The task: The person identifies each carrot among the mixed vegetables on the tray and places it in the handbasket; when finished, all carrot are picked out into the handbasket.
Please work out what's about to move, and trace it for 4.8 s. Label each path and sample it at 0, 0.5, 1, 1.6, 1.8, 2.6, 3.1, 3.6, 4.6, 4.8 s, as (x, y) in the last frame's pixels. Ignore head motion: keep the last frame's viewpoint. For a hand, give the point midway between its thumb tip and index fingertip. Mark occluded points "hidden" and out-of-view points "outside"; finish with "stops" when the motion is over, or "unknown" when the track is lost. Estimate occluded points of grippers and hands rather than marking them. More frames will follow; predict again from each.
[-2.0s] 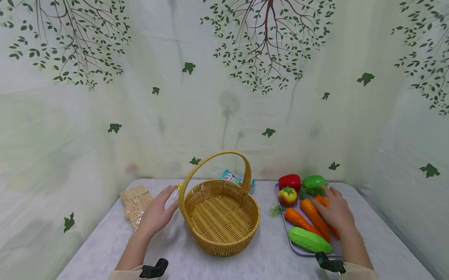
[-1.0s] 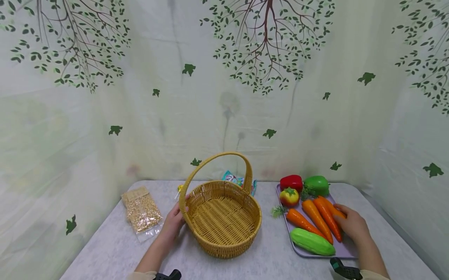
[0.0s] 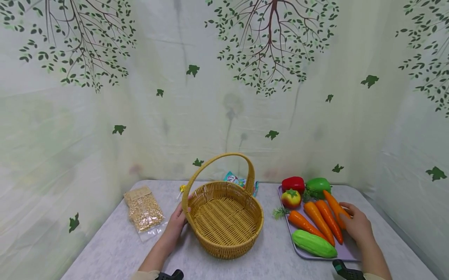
stubby orange carrot: (337, 208) (329, 202) (315, 195) (295, 198) (289, 200) (257, 207) (236, 211) (216, 216) (207, 224) (209, 224)
right hand: (334, 207) (327, 201) (310, 193) (293, 199) (288, 201) (258, 206) (234, 211) (212, 220) (204, 226) (205, 223)

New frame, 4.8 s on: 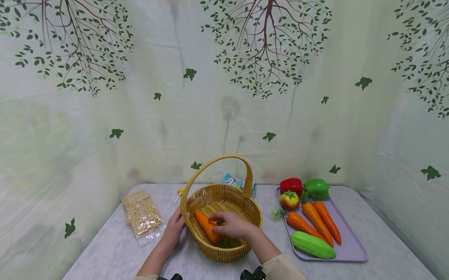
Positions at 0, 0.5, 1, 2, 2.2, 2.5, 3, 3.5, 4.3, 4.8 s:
slender red-orange carrot: (328, 221) (328, 221) (328, 221) (328, 221) (328, 221) (328, 221) (322, 213) (325, 215) (323, 211) (308, 204)
right hand: (203, 226) (202, 220) (206, 210) (293, 188) (301, 192) (310, 201) (314, 208) (318, 212) (319, 204) (306, 199)

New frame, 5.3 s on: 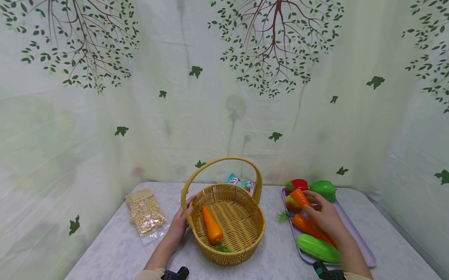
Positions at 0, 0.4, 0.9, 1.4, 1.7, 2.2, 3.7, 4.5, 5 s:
slender red-orange carrot: (307, 208) (293, 209) (280, 211) (276, 212) (273, 214) (252, 215) (223, 228) stops
right hand: (295, 199) (282, 201) (269, 202) (265, 204) (261, 207) (240, 206) (210, 221) (213, 215) (223, 205)

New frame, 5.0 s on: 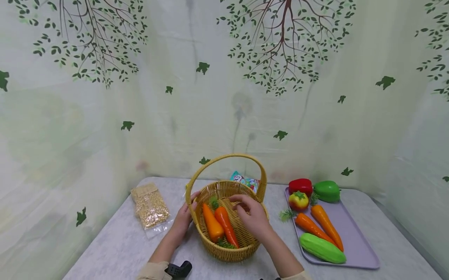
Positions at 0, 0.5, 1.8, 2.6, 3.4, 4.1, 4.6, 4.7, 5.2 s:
long light-orange carrot: (328, 225) (328, 225) (328, 225) (329, 221) (331, 221) (331, 220) (326, 216) (323, 216) (308, 215)
right hand: (227, 202) (251, 195) (307, 197) (319, 206) (319, 208) (322, 203) (316, 197) (312, 197) (294, 200)

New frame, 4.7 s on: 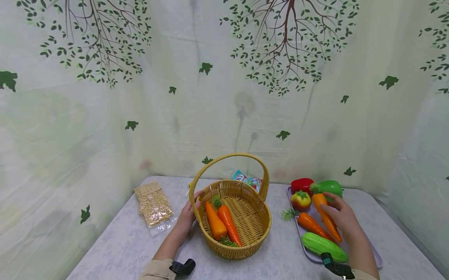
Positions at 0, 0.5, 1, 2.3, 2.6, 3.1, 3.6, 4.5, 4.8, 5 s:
long light-orange carrot: (326, 215) (310, 214) (305, 218) (276, 219) (266, 216) (255, 213) (244, 212) (239, 223) stops
right hand: (315, 197) (296, 200) (287, 205) (256, 206) (250, 202) (244, 198) (233, 202) (227, 210) stops

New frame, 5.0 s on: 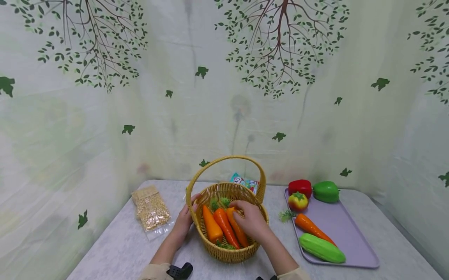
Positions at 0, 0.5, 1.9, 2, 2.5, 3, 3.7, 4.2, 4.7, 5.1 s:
tapered deep-orange carrot: (311, 228) (311, 228) (310, 226) (310, 225) (314, 214) (301, 217) (272, 211) (260, 208) (247, 206) (241, 211)
right hand: (224, 210) (226, 211) (297, 218) (297, 218) (297, 203) (284, 203) (260, 199) (249, 204) (236, 204) (231, 207)

